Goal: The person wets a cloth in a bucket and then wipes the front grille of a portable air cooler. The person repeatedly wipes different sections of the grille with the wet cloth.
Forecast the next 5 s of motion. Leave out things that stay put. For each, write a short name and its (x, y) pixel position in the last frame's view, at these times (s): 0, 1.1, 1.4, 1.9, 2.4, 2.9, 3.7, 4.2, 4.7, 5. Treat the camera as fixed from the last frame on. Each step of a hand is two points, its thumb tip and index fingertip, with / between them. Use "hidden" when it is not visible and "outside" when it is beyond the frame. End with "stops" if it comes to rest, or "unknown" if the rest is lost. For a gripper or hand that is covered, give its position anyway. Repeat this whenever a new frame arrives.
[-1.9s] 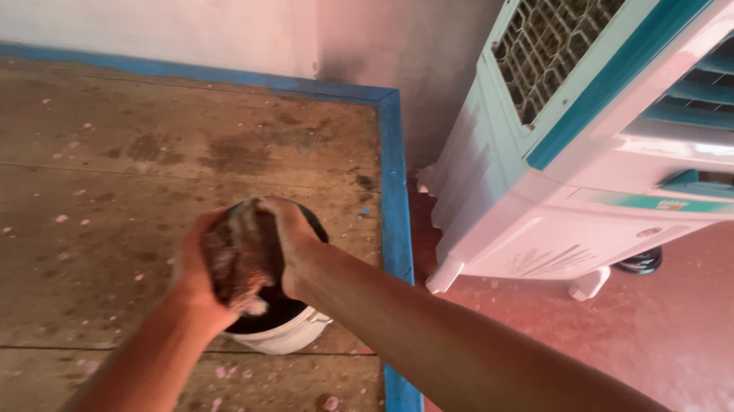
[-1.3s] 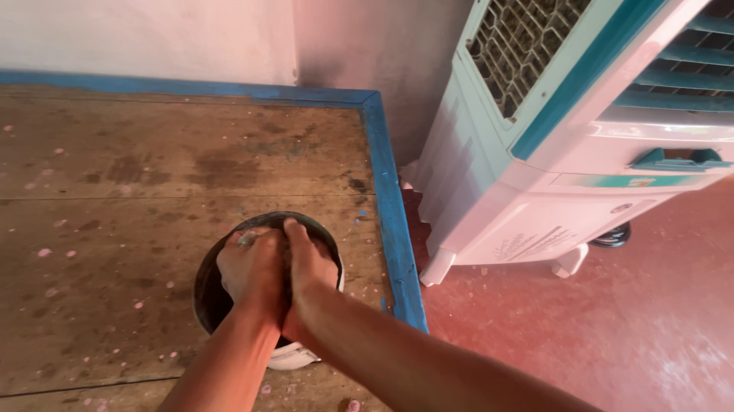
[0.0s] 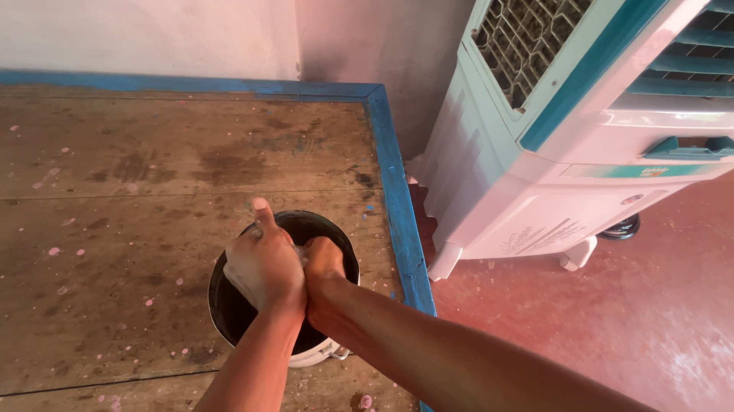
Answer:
grey-brown cloth rag: (300, 254) (273, 222) (299, 219) (314, 267) (297, 281) hidden hidden hidden (320, 58) (312, 60)
white bucket: (284, 291) (284, 291) (284, 291) (284, 291) (284, 291) (301, 291) (332, 126) (323, 96) (331, 99) (326, 74)
left hand: (257, 196)/(291, 255) (293, 207)/(266, 190) (305, 191)/(302, 209) (261, 178)/(289, 231) (255, 212)/(252, 215) (298, 240)/(280, 236) (314, 76)/(325, 66) (327, 30)/(318, 45) (337, 43)/(336, 33) (314, 63)/(335, 44)
right hand: (309, 247)/(292, 257) (310, 194)/(265, 222) (310, 214)/(279, 226) (310, 225)/(284, 221) (282, 226)/(290, 240) (324, 278)/(336, 276) (338, 110)/(352, 110) (327, 51)/(338, 68) (326, 35)/(336, 47) (317, 37)/(319, 40)

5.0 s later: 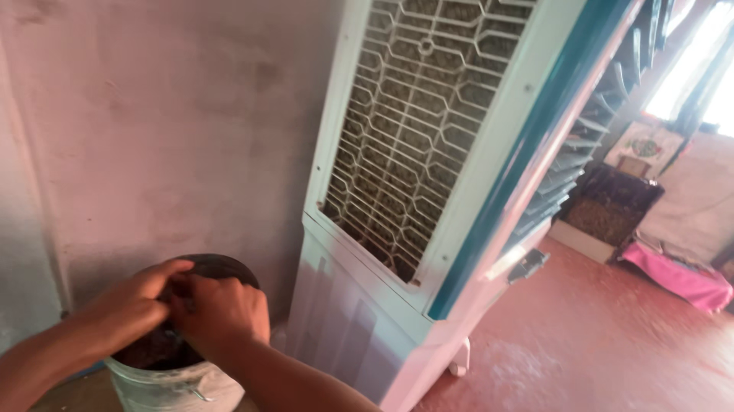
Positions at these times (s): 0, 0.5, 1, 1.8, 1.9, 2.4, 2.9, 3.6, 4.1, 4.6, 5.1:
grey-brown cloth rag: (172, 326) (154, 229) (138, 138) (363, 101) (363, 100) (370, 100) (375, 110) (420, 69) (413, 101) (388, 123) (430, 126)
left hand: (165, 308)/(188, 268) (161, 308)/(162, 298) (70, 153)/(72, 162) (351, 97)/(363, 82) (363, 92)/(367, 80) (363, 78)/(385, 50) (394, 57)/(389, 45) (402, 73)/(387, 48) (386, 94)/(385, 74) (363, 91)/(353, 65) (342, 104)/(335, 100)
right hand: (173, 298)/(174, 293) (184, 298)/(189, 303) (256, 109)/(244, 132) (364, 120)/(380, 102) (365, 110)/(378, 96) (414, 102)/(411, 79) (403, 49)/(415, 88) (430, 32)/(438, 34) (403, 101)/(401, 59) (374, 95)/(373, 72) (436, 128)/(421, 108)

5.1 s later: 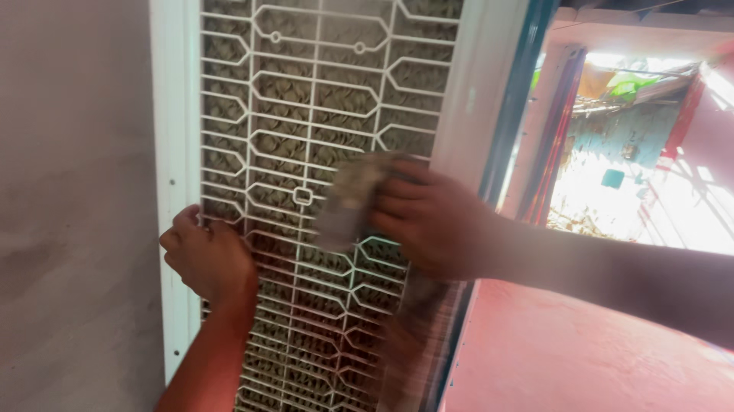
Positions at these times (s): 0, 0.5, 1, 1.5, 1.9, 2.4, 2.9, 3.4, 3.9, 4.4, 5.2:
grey-brown cloth rag: (378, 235) (364, 242) (249, 224) (327, 269) (276, 279) (332, 298) (232, 279) (380, 339) (412, 254) (406, 252) (366, 265)
left hand: (213, 223)/(198, 216) (213, 236)/(236, 234) (194, 249)/(210, 239) (192, 249)/(226, 241) (186, 248)/(226, 244) (191, 247)/(231, 243) (138, 308)/(184, 286) (149, 289)/(195, 270) (190, 237)/(210, 224) (369, 278)/(334, 249) (332, 260)/(293, 237)
right hand: (388, 234)/(355, 214) (302, 212)/(274, 198) (266, 221)/(222, 198) (271, 249)/(247, 221) (227, 265)/(175, 222) (312, 276)/(297, 273) (226, 242)/(189, 230) (360, 321)/(359, 317) (372, 199)/(323, 179) (376, 201)/(335, 195) (313, 234)/(273, 211)

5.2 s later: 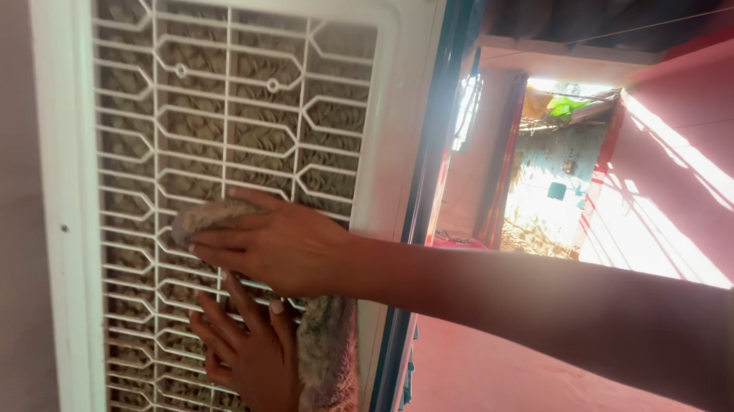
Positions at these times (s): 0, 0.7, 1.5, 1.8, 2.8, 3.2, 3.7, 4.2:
grey-brown cloth rag: (310, 303) (340, 266) (294, 260) (301, 250) (295, 264) (319, 291) (312, 313) (310, 305)
left hand: (272, 299)/(226, 276) (287, 248)/(259, 206) (250, 256)/(217, 206) (267, 260)/(216, 200) (253, 265)/(212, 208) (253, 262)/(201, 201) (254, 256)/(218, 200) (244, 264)/(209, 206)
right hand: (246, 274)/(193, 252) (313, 186)/(300, 146) (275, 145)/(243, 118) (250, 135)/(205, 120) (284, 170)/(208, 146) (227, 223)/(193, 197) (288, 240)/(268, 192) (281, 226)/(249, 199)

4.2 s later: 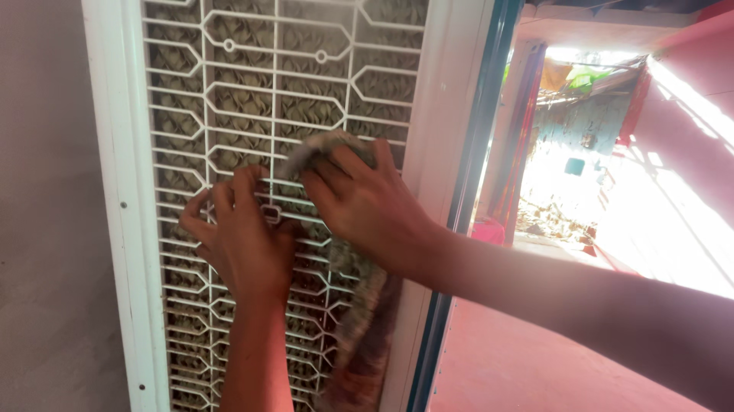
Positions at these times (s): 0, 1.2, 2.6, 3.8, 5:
grey-brown cloth rag: (358, 269) (332, 271) (365, 294) (376, 317) (330, 289)
left hand: (290, 233)/(260, 178) (299, 223)/(205, 215) (285, 219)/(201, 213) (282, 239)/(226, 223) (216, 245)/(197, 232)
right hand: (330, 197)/(302, 170) (306, 220)/(272, 192) (336, 238)/(288, 210) (352, 277)/(305, 255) (378, 179)/(361, 195)

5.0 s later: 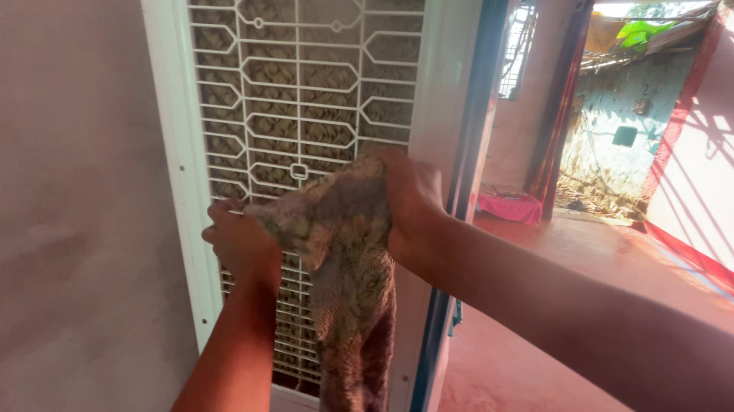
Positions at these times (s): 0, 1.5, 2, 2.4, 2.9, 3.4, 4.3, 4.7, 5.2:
grey-brown cloth rag: (344, 252) (264, 293) (239, 268) (255, 254) (315, 311) (275, 308) (294, 335) (303, 332) (301, 340)
left hand: (249, 214)/(233, 203) (200, 235)/(217, 218) (162, 236)/(211, 232) (166, 236)/(223, 231) (219, 253)/(253, 264) (204, 260)/(250, 260) (206, 274)/(255, 270) (239, 278)/(278, 284) (204, 291)/(249, 280)
right hand: (383, 152)/(368, 167) (269, 260)/(265, 255) (230, 223)/(208, 204) (218, 247)/(203, 227) (321, 296)/(293, 286) (256, 288)/(222, 242) (295, 296)/(252, 257) (300, 309)/(253, 262) (322, 329)/(282, 319)

